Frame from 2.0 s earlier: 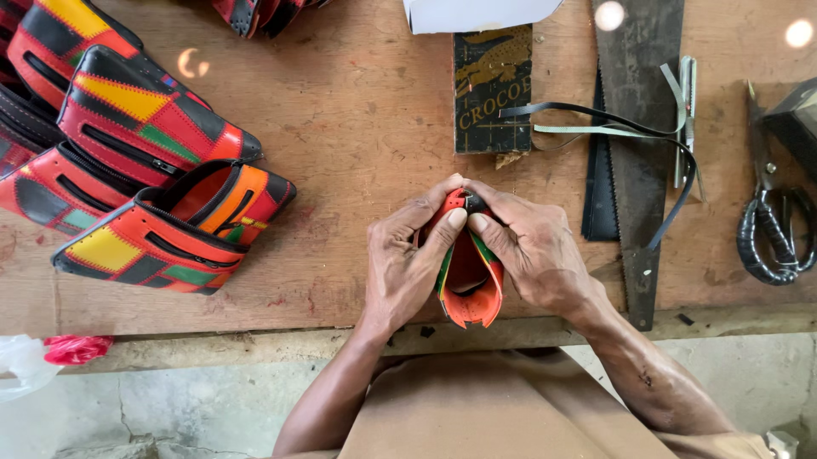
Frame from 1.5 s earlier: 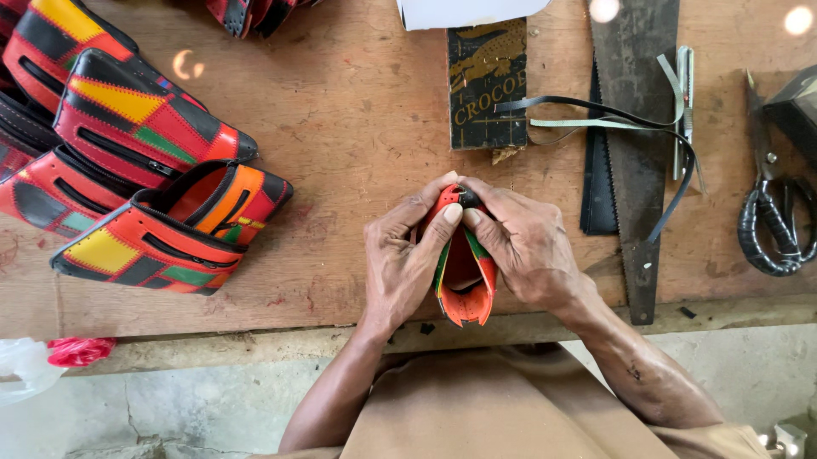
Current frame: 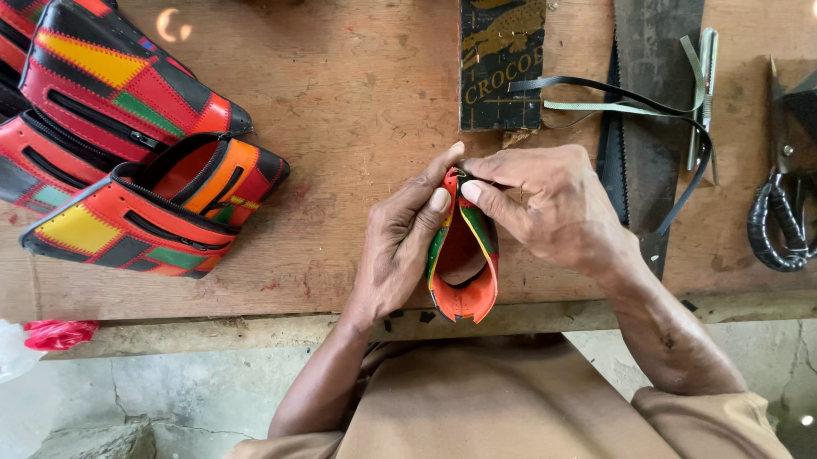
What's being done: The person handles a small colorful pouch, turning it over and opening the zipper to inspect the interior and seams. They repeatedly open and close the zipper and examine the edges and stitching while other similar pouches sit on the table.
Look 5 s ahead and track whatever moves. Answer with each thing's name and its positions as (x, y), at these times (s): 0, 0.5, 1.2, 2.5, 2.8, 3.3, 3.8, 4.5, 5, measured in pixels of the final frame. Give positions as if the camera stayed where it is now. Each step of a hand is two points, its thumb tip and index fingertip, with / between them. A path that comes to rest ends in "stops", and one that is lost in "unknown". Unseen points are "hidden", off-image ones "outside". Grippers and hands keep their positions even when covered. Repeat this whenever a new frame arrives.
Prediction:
colorful patchwork leather pouch: (462, 250) (461, 256) (460, 249) (456, 250) (455, 252) (456, 253) (455, 252) (434, 201) (427, 216)
left hand: (447, 195)/(455, 154) (455, 202)/(461, 153) (444, 195)/(452, 156) (440, 230)/(433, 162) (442, 230)/(433, 162) (442, 232)/(438, 163) (439, 229)/(435, 160) (409, 233)/(374, 232) (438, 250)/(405, 211)
right hand: (466, 192)/(465, 170) (472, 197)/(478, 184) (468, 210)/(459, 162) (470, 238)/(469, 180) (467, 238)/(468, 185) (469, 239)/(463, 191) (462, 238)/(461, 198) (537, 196)/(528, 138) (455, 234)/(478, 214)

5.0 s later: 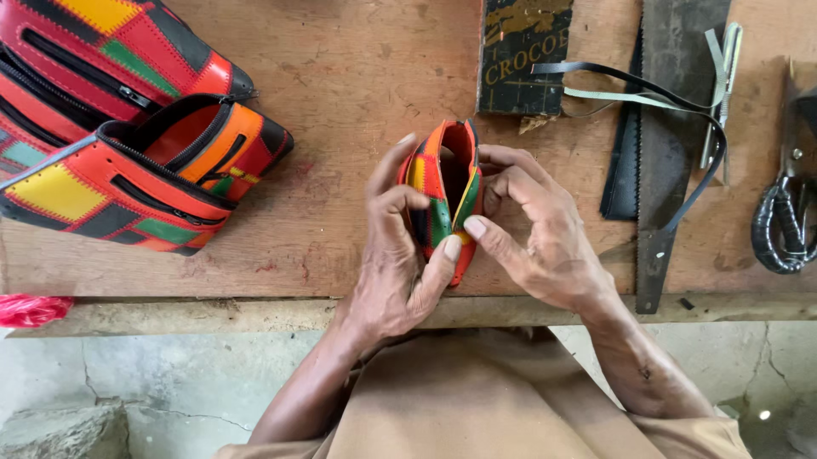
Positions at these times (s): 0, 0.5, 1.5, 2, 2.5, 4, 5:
colorful patchwork leather pouch: (444, 201) (446, 201) (447, 201) (448, 202) (444, 206) (445, 215) (444, 220)
left hand: (456, 238)/(424, 195) (445, 233)/(448, 198) (447, 228)/(429, 187) (442, 221)/(428, 168) (447, 210)/(427, 167) (439, 186)/(423, 172) (442, 166)/(443, 136)
right hand: (471, 222)/(495, 202) (468, 221)/(484, 204) (463, 226)/(495, 219) (467, 207)/(487, 204) (461, 211)/(497, 215) (460, 186)/(476, 155) (456, 182)/(476, 160)

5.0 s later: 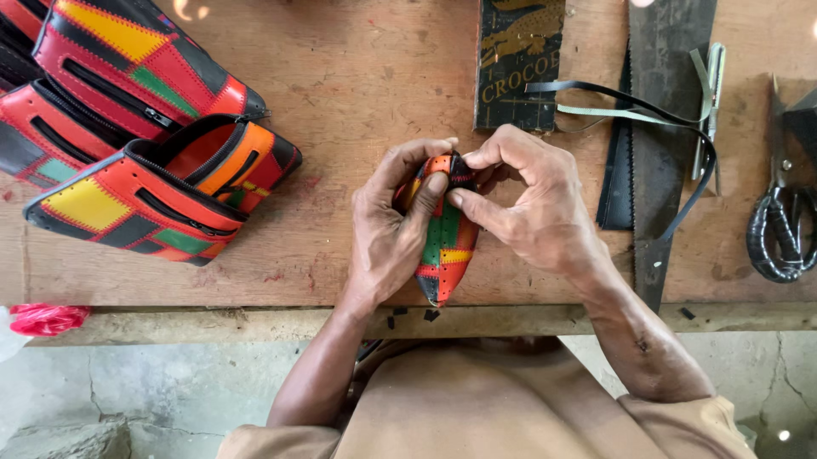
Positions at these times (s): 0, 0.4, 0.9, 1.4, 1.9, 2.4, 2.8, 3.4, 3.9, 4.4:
colorful patchwork leather pouch: (444, 228) (445, 229) (443, 230) (445, 234) (448, 235) (459, 243) (460, 243) (456, 237) (454, 231) (432, 176)
left hand: (442, 177)/(442, 149) (444, 178)/(443, 150) (444, 181)/(443, 159) (443, 181)/(442, 159) (439, 183)/(446, 148) (461, 232)/(430, 139) (458, 234)/(443, 142) (455, 262)/(415, 158) (466, 259)/(431, 149) (456, 209)/(406, 164)
right hand: (456, 192)/(474, 171) (457, 176)/(465, 164) (462, 171)/(466, 164) (462, 174)/(459, 168) (465, 167)/(470, 170) (467, 206)/(481, 194) (464, 201)/(484, 194) (480, 256)/(493, 222) (474, 251)/(485, 216) (472, 223)/(481, 169)

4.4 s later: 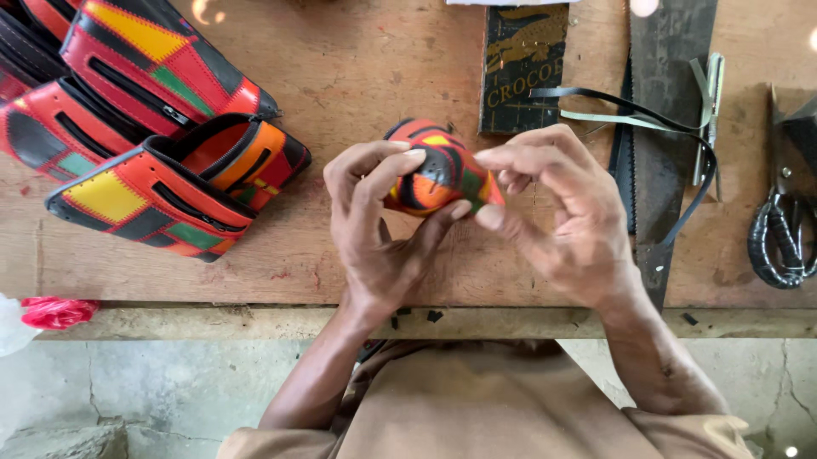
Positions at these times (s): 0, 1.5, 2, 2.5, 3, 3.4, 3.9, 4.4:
colorful patchwork leather pouch: (438, 170) (450, 171) (450, 173) (453, 172) (458, 178) (454, 177) (450, 180) (445, 178)
left hand: (461, 204)/(414, 157) (454, 232)/(431, 158) (455, 238)/(435, 164) (461, 227)/(440, 180) (463, 251)/(443, 200) (467, 246)/(443, 200) (450, 232)/(440, 170) (449, 229)/(435, 172)
right hand: (477, 216)/(485, 163) (481, 229)/(481, 199) (478, 238)/(492, 207) (479, 228)/(481, 204) (489, 236)/(485, 211) (480, 238)/(486, 215) (483, 231)/(495, 205) (477, 231)/(485, 203)

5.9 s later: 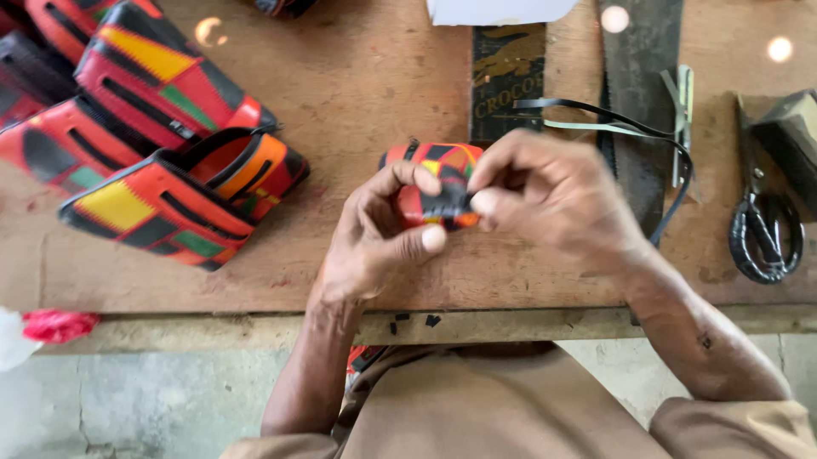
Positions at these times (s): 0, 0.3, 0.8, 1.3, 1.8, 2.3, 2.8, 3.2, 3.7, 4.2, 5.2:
colorful patchwork leather pouch: (434, 184) (440, 189) (436, 180) (441, 180) (471, 183) (456, 181) (467, 173) (463, 177) (464, 178) (467, 177) (471, 179)
left hand: (441, 238)/(430, 192) (441, 216)/(437, 181) (436, 228)/(401, 205) (441, 229)/(411, 198) (491, 312)/(460, 177) (434, 220)/(428, 177) (433, 229)/(408, 187) (434, 234)/(422, 184) (438, 235)/(425, 191) (435, 232)/(426, 189) (424, 241)/(425, 200)
right hand: (481, 207)/(480, 195) (490, 218)/(497, 182) (468, 238)/(473, 200) (471, 232)/(476, 201) (503, 185)/(484, 138) (456, 236)/(461, 171) (456, 237)/(452, 191) (455, 238)/(451, 202) (459, 236)/(455, 203) (463, 223)/(446, 203) (450, 234)/(443, 209)

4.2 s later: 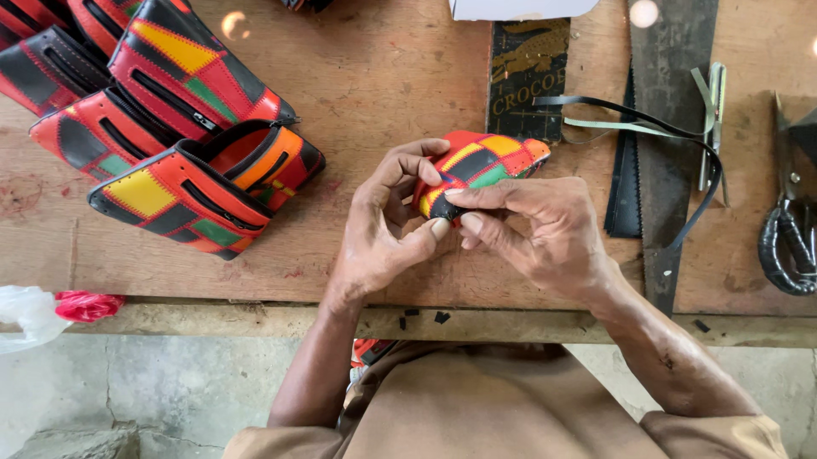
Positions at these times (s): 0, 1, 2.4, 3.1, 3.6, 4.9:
colorful patchwork leather pouch: (475, 172) (479, 174) (479, 174) (490, 169) (488, 166) (441, 162)
left hand: (441, 227)/(434, 184) (430, 236)/(432, 195) (434, 230)/(432, 197) (450, 206)/(460, 153) (442, 197)/(458, 151) (451, 241)/(425, 155)
right hand: (470, 219)/(454, 198) (457, 229)/(449, 204) (453, 236)/(448, 212) (471, 197)/(469, 167) (462, 191)/(459, 175) (471, 232)/(459, 187)

